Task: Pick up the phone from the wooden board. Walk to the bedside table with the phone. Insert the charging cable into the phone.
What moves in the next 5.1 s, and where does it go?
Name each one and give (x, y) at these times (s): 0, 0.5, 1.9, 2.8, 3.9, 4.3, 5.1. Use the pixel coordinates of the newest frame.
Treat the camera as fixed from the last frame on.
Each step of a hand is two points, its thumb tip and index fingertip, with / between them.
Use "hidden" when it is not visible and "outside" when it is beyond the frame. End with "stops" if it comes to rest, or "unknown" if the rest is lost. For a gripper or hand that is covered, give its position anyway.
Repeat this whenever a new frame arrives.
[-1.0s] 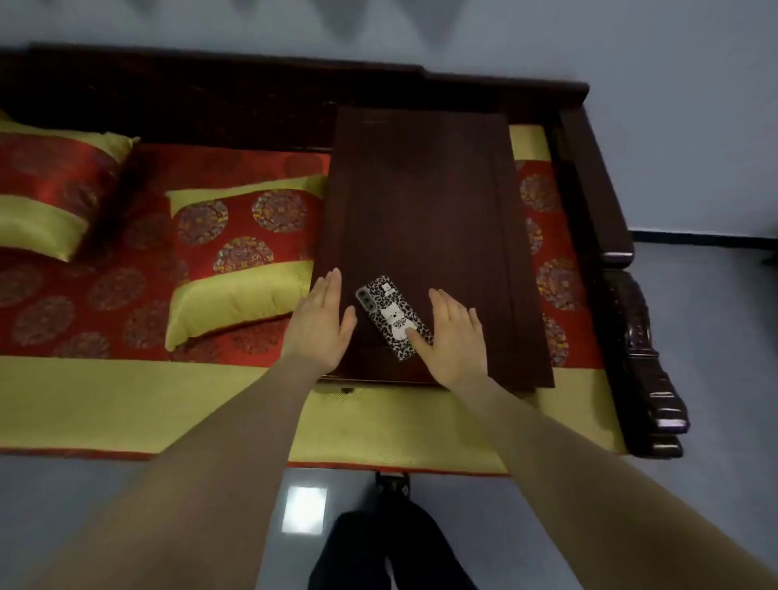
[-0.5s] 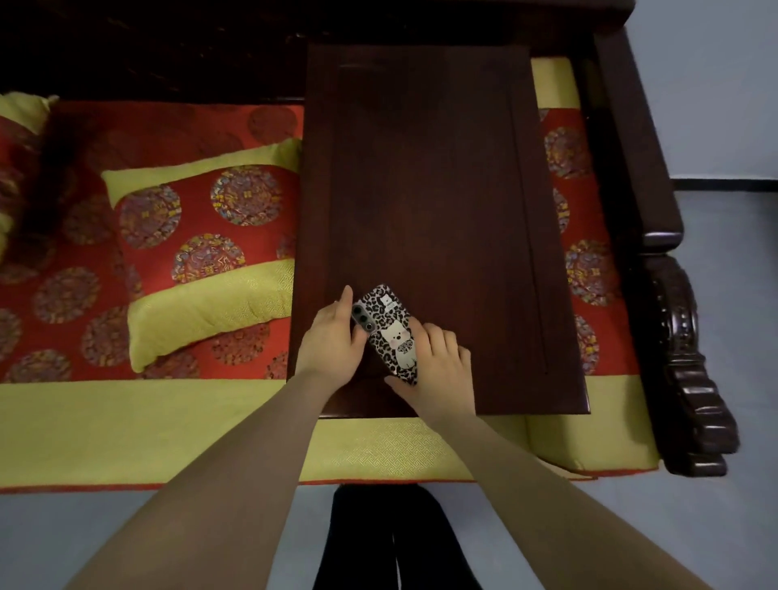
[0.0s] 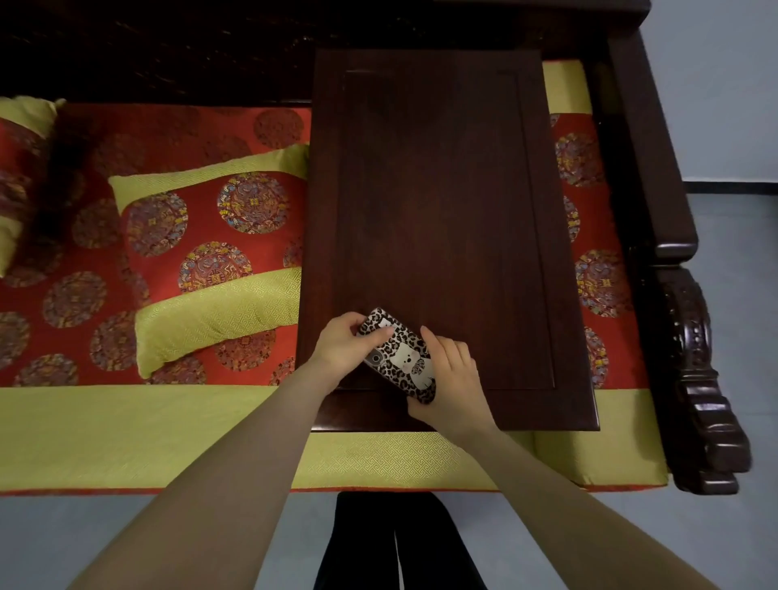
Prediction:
phone in leopard-print case: (400, 355) (311, 388) outside outside outside outside outside
left hand: (392, 329)/(379, 329) (277, 384)/(277, 377) outside outside outside outside outside
right hand: (408, 402)/(423, 330) (347, 421)/(319, 346) outside outside outside outside outside

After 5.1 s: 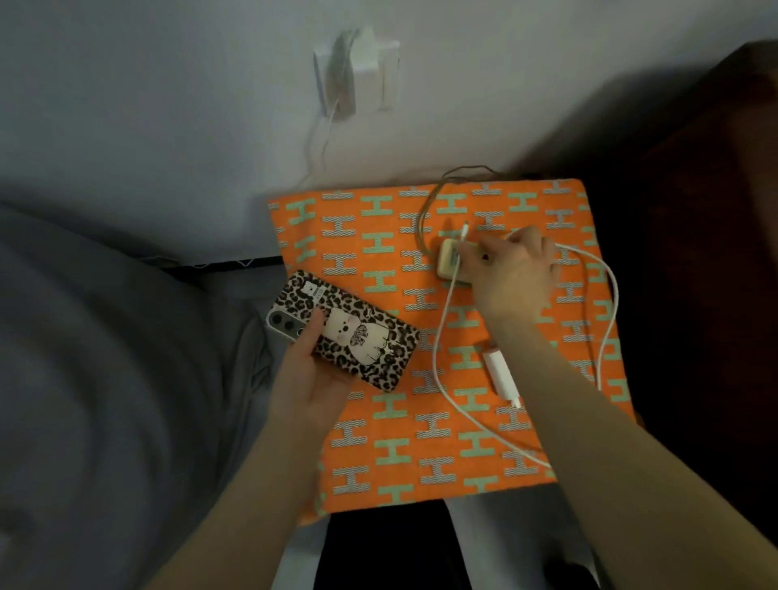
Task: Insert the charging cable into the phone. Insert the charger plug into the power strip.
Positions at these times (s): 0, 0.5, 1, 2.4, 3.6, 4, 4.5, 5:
phone in leopard-print case: (344, 330) (332, 305) (344, 298) (393, 318) (388, 306) stops
white charging cable: (492, 433) (503, 452) (599, 413) (552, 525) (603, 368) (608, 369) (601, 371) (593, 374)
white charger plug: (501, 375) (501, 375) hidden (566, 323) (512, 245) (529, 246) (506, 251) (503, 253)
left hand: (326, 312)/(348, 305) (304, 286)/(335, 281) (316, 282)/(345, 278) (421, 260)/(391, 258) (469, 279)/(465, 243) (475, 282)/(468, 240) (451, 275)/(463, 243) (466, 287)/(470, 245)
right hand: (471, 242)/(481, 242) (440, 270)/(434, 257) (423, 314)/(418, 298) (555, 328)/(559, 293) (482, 243)/(517, 223) (502, 243)/(534, 225) (479, 248)/(510, 235) (475, 255)/(516, 232)

